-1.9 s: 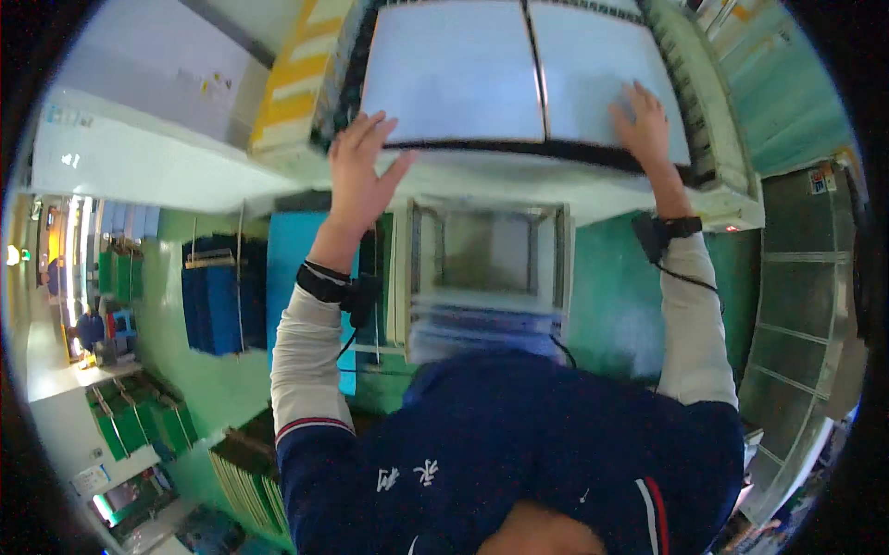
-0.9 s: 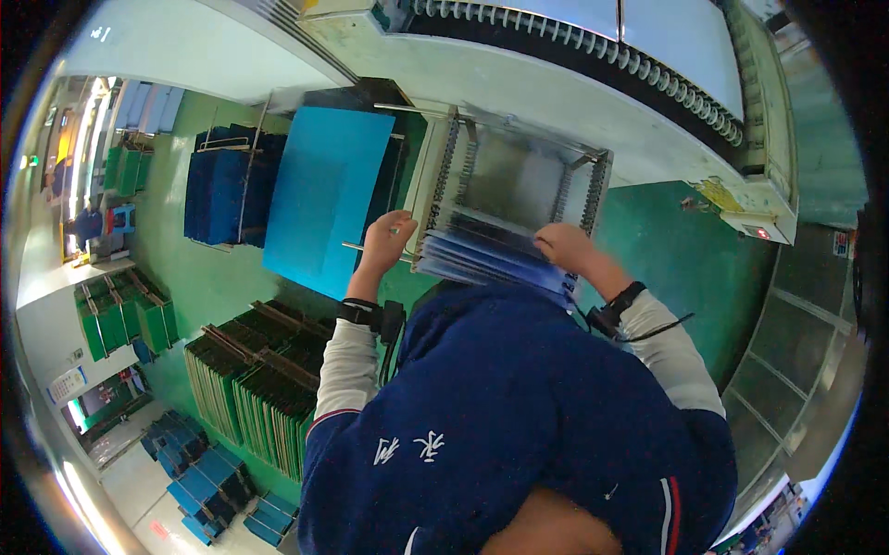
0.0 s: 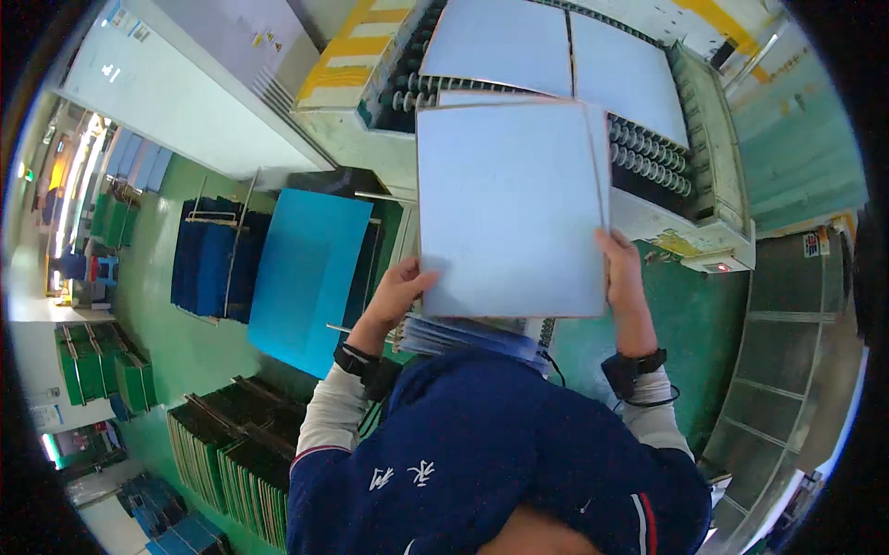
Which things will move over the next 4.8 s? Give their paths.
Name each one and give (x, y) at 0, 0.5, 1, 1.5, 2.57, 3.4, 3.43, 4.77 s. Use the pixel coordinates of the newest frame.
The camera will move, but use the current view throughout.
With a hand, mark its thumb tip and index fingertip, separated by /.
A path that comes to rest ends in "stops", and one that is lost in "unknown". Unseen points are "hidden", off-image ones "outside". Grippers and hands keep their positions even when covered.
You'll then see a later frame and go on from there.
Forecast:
pale blue copper-edged panel: (507, 211) (510, 167) (537, 116) (533, 87) (520, 73) (545, 0) stops
pale blue copper-edged panel: (525, 203) (599, 178) (636, 169) (640, 143) (638, 126) (636, 80) stops
left hand: (433, 271)/(436, 268) (409, 239)/(413, 241) (387, 225)/(390, 212) (388, 203)/(391, 191) (392, 163)/(395, 154) (362, 225)/(368, 221) (360, 234)/(367, 231) (395, 258)/(414, 261)
right hand: (603, 234)/(595, 234) (651, 238)/(637, 236) (659, 284)/(650, 277) (667, 266)/(659, 258) (678, 236)/(674, 233) (566, 290)/(558, 279) (541, 309)/(537, 294) (605, 269)/(600, 275)

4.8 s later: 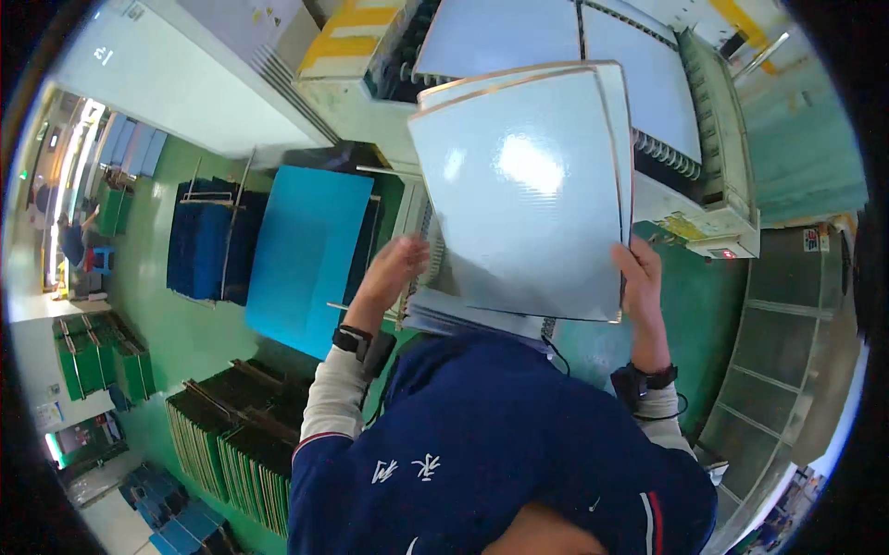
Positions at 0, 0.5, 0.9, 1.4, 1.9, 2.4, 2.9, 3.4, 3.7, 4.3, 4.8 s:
pale blue copper-edged panel: (525, 194) (513, 213) (518, 205) (511, 191) (489, 147) (492, 127) (495, 107) (498, 93) stops
pale blue copper-edged panel: (539, 183) (539, 201) (554, 196) (564, 179) (659, 166) (666, 154) (663, 130) (660, 116) (661, 112) (637, 119) (637, 119)
left hand: (400, 234)/(418, 237) (439, 275)/(443, 269) (444, 271)/(450, 262) (420, 253)/(423, 243) (392, 211)/(396, 206) (396, 196)/(396, 171) (401, 167)/(403, 143) (404, 146)/(405, 126) (405, 139)/(405, 121) (375, 175)/(377, 162) (359, 271)/(362, 264)
right hand: (618, 248)/(612, 253) (595, 259)/(581, 257) (604, 273)/(581, 266) (612, 252)/(595, 247) (681, 261)/(670, 253) (656, 254)/(650, 249) (663, 234)/(659, 230) (669, 216)/(665, 214) (669, 210)/(666, 208) (671, 194)/(661, 201) (502, 333)/(500, 311)

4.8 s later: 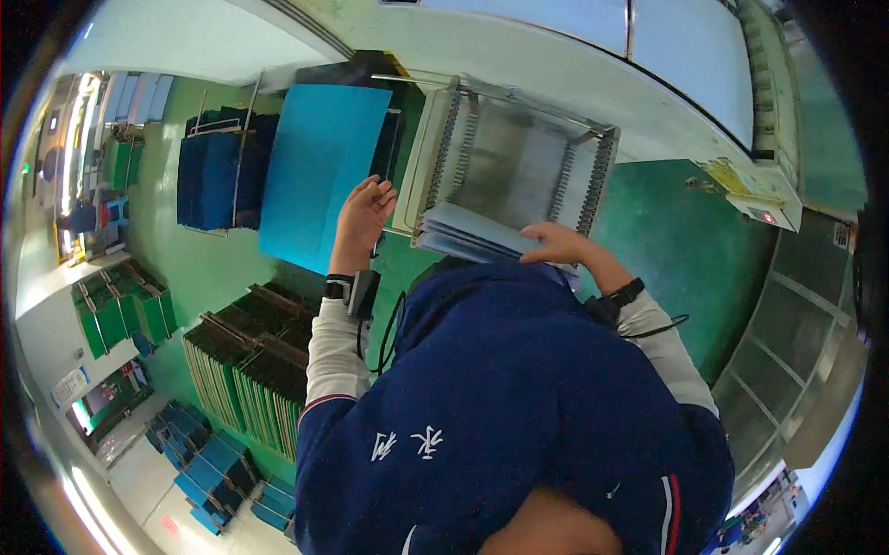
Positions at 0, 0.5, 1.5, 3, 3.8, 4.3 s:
pale blue copper-edged panel: (483, 233) (484, 240) (542, 137) (513, 45) (516, 17) (521, 5)
pale blue copper-edged panel: (486, 225) (485, 231) (549, 130) (688, 117) (689, 77) (691, 67)
left hand: (372, 185)/(376, 178) (384, 195)/(390, 188) (409, 176)/(424, 174) (407, 113)/(414, 108) (404, 78)/(413, 67) (410, 59)/(419, 48)
right hand: (527, 258)/(526, 234) (531, 261)/(536, 248) (659, 186)/(658, 200) (737, 224)/(724, 209) (717, 172)/(714, 161) (721, 161)/(718, 152)

